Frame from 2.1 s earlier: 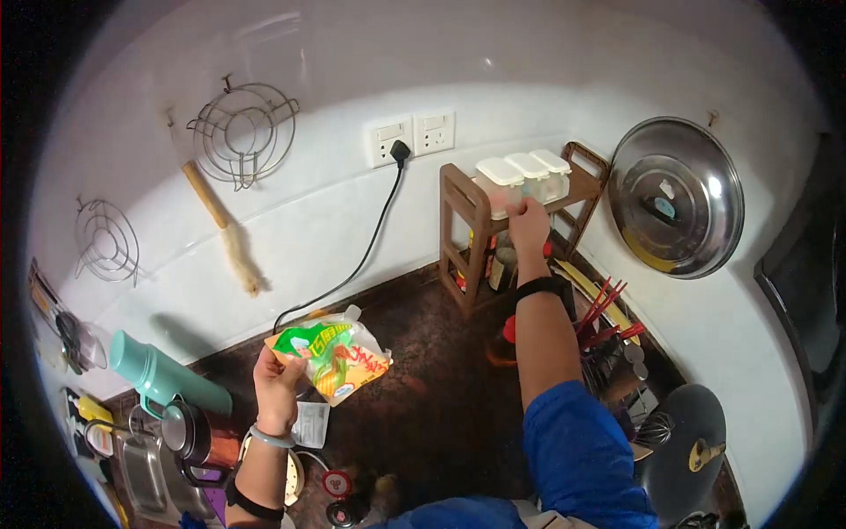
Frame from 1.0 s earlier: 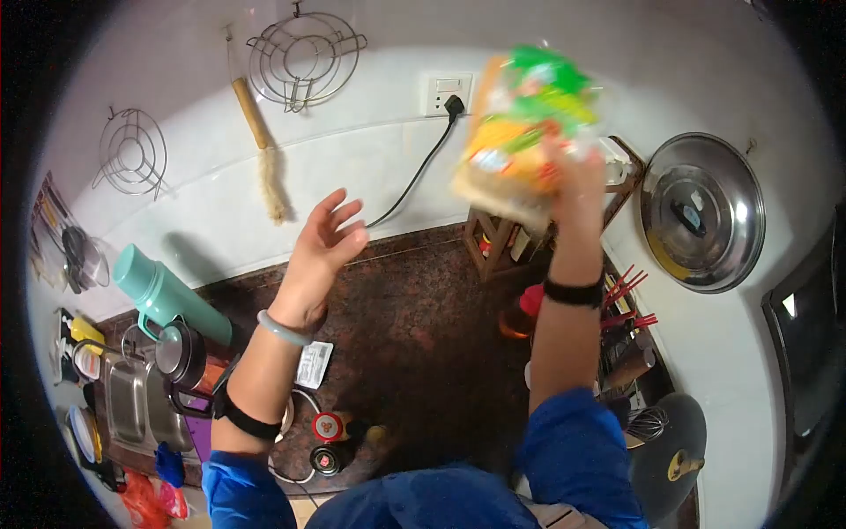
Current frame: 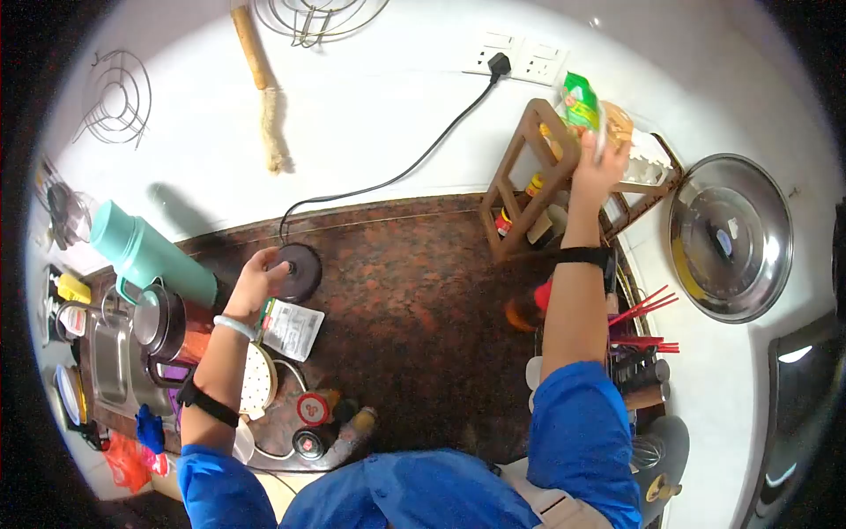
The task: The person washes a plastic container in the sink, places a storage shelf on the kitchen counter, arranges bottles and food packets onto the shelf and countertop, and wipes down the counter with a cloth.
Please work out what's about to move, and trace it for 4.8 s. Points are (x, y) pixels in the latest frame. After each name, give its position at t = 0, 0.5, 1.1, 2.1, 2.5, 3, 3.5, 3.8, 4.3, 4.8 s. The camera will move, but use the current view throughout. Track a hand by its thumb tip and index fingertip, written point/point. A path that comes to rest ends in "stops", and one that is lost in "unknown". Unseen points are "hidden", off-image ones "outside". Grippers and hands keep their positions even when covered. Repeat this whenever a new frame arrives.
green and yellow food packet: (588, 116) (592, 121) (568, 96) (563, 107) stops
white food packet: (291, 329) (291, 329) (288, 331) (310, 322) (585, 141) (583, 115) (581, 113) (597, 119) (593, 126) (590, 132)
wire utensil rack with knives and chopsticks: (634, 377) (634, 377) (634, 377) (634, 377) (634, 377) (634, 377) (634, 377) (634, 377) (634, 377) (589, 382)
left hand: (290, 266)/(281, 253) (284, 281)/(275, 267) (268, 300)/(262, 291) (315, 362)/(320, 334) (364, 375)/(377, 351) (336, 383)/(342, 357) (330, 397)/(334, 373) (333, 412)/(340, 392) (355, 462)/(367, 447) (343, 460)/(348, 433)
right hand: (582, 133)/(601, 136) (602, 131)/(624, 130) (578, 132)/(602, 117) (337, 297)/(326, 315) (599, 190)/(605, 187) (606, 143)/(609, 138) (603, 150)/(605, 141) (618, 171)/(632, 157) (509, 449)/(545, 450) (557, 443)/(565, 446)

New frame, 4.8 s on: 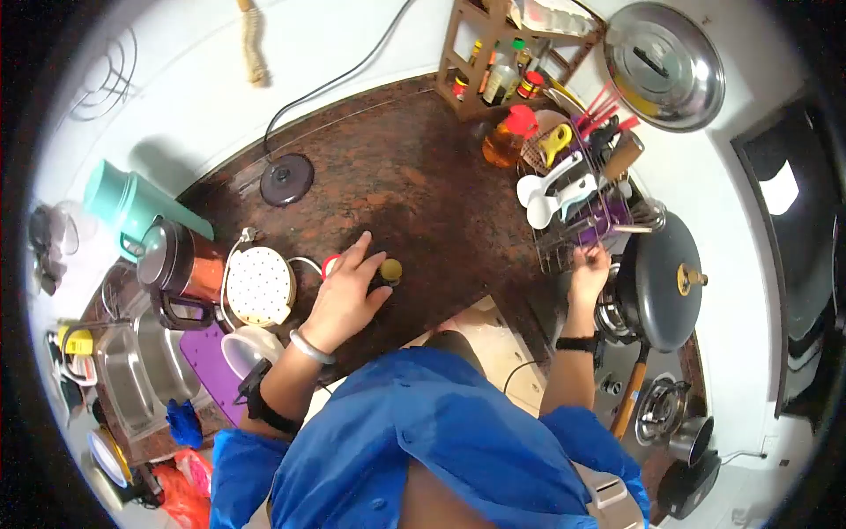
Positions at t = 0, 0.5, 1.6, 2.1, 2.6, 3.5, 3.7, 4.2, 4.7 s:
wire utensil rack with knives and chopsticks: (579, 188) (488, 189) (361, 132) stops
white and yellow cutting boards in wire stand: (566, 98) (566, 98) (593, 124) (615, 146) (622, 161) (548, 194) stops
pink plastic colander: (546, 130) (546, 130) (546, 130) (546, 130) (546, 130) (544, 158) (533, 169) (505, 196) (472, 223)
left hand: (384, 290)/(381, 253) (391, 286)/(388, 252) (405, 220)/(399, 180) (403, 217)/(392, 198) unknown
right hand: (574, 251)/(583, 251) (504, 268)/(516, 267) (615, 150)/(627, 149) (631, 165)/(639, 171) (633, 178)/(655, 187) (546, 135)/(558, 134) (542, 146)/(551, 144) (503, 172)/(515, 166) (466, 213)/(472, 195)

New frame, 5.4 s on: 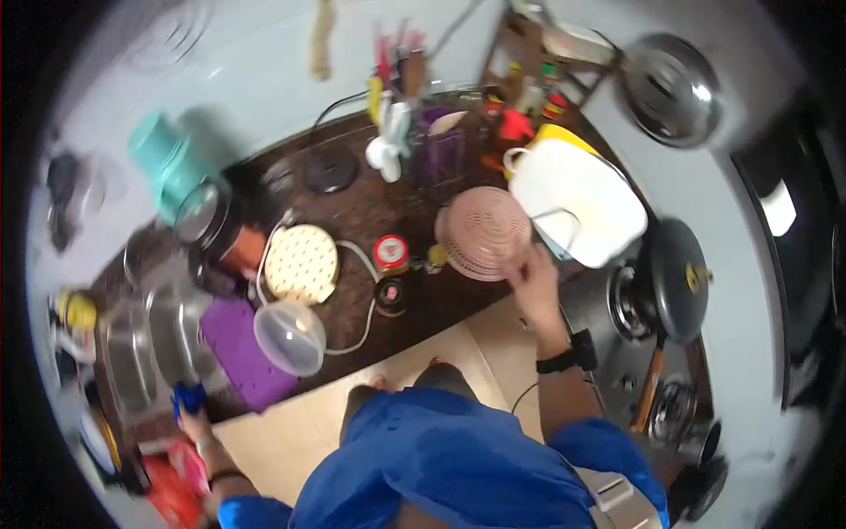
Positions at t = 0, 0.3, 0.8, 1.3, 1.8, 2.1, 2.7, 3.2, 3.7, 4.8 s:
blue cloth: (189, 399) (156, 364) (671, 109) (615, 142) (571, 125) (581, 142) (573, 127) (592, 99) (639, 184) (596, 170)
left hand: (196, 407)/(176, 397) (141, 380)/(125, 366) (525, 219)/(523, 149) (589, 177)/(598, 142) (578, 160)/(590, 153) stops
right hand: (509, 267)/(520, 245) (416, 315)/(411, 280) (665, 98)/(664, 90) (608, 134)/(612, 135) (564, 136)/(568, 124) (585, 155)/(586, 146) (572, 142)/(568, 128) (599, 111)/(595, 101) (642, 188)/(642, 184) (590, 171)/(590, 160)

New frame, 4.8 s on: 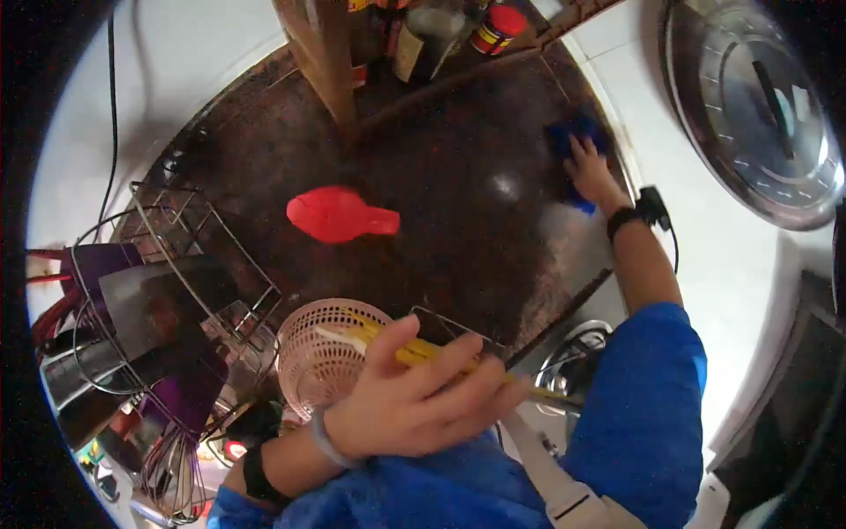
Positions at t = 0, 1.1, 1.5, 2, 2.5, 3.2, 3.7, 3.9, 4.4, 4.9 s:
blue cloth: (575, 156) (565, 133) (604, 254) (493, 278) (440, 187) (547, 249) (550, 144) (535, 226) (545, 132) (550, 308)
left hand: (479, 399)/(513, 385) (477, 401)/(510, 388) (481, 399)/(513, 388) (480, 402)/(513, 394) (477, 400)/(519, 385) (475, 405)/(513, 396) (473, 404)/(508, 396) (480, 401)/(515, 393) (474, 410)/(514, 400) (469, 413)/(513, 401)
right hand: (563, 161)/(568, 135) (563, 152)/(557, 129) (591, 283)/(609, 243) (512, 269)/(514, 238) (434, 184)/(412, 153) (550, 271)/(536, 232) (555, 158)/(551, 146) (541, 251)/(520, 221) (547, 142)/(529, 119) (536, 344)/(542, 309)

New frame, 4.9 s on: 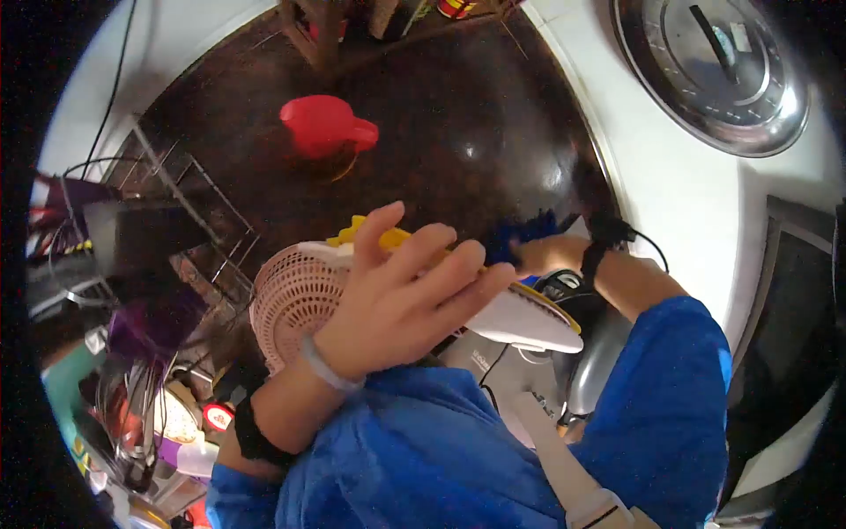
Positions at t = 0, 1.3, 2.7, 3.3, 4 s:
white and yellow cutting boards in wire stand: (463, 288) (574, 134) (579, 84) (577, 87) (580, 97)
blue cloth: (522, 242) (482, 310) stops
left hand: (456, 303)/(500, 276) (360, 352)/(362, 321) (361, 356)/(361, 325) (362, 366)/(357, 336) (360, 365)/(357, 333)
right hand: (511, 278)/(514, 249) (634, 146)/(638, 133) (632, 81)/(641, 76) (623, 42)/(628, 38) (610, 31)/(612, 25)

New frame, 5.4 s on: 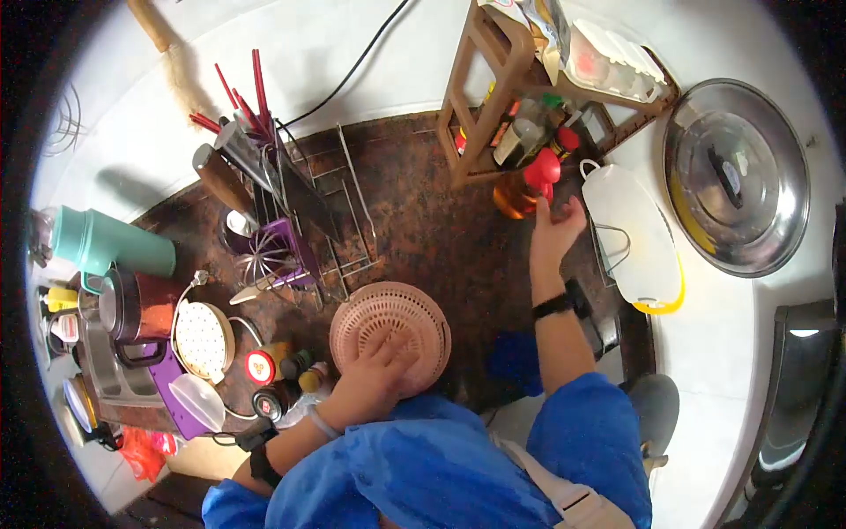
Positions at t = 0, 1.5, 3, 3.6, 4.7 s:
oil jug with red lid: (527, 184) (533, 186) (527, 187) (509, 148) (511, 165)
dark sauce bottle with yellow cap: (468, 130) (505, 122) (557, 120) stops
left hand: (402, 382)/(411, 358) (382, 371)/(392, 343) (377, 370)/(389, 339) (377, 380)/(384, 352) (373, 383)/(381, 353)
right hand: (544, 200)/(553, 199) (483, 139)/(502, 130) (538, 193)/(553, 196) (529, 156)/(523, 161) (525, 171)/(521, 175)

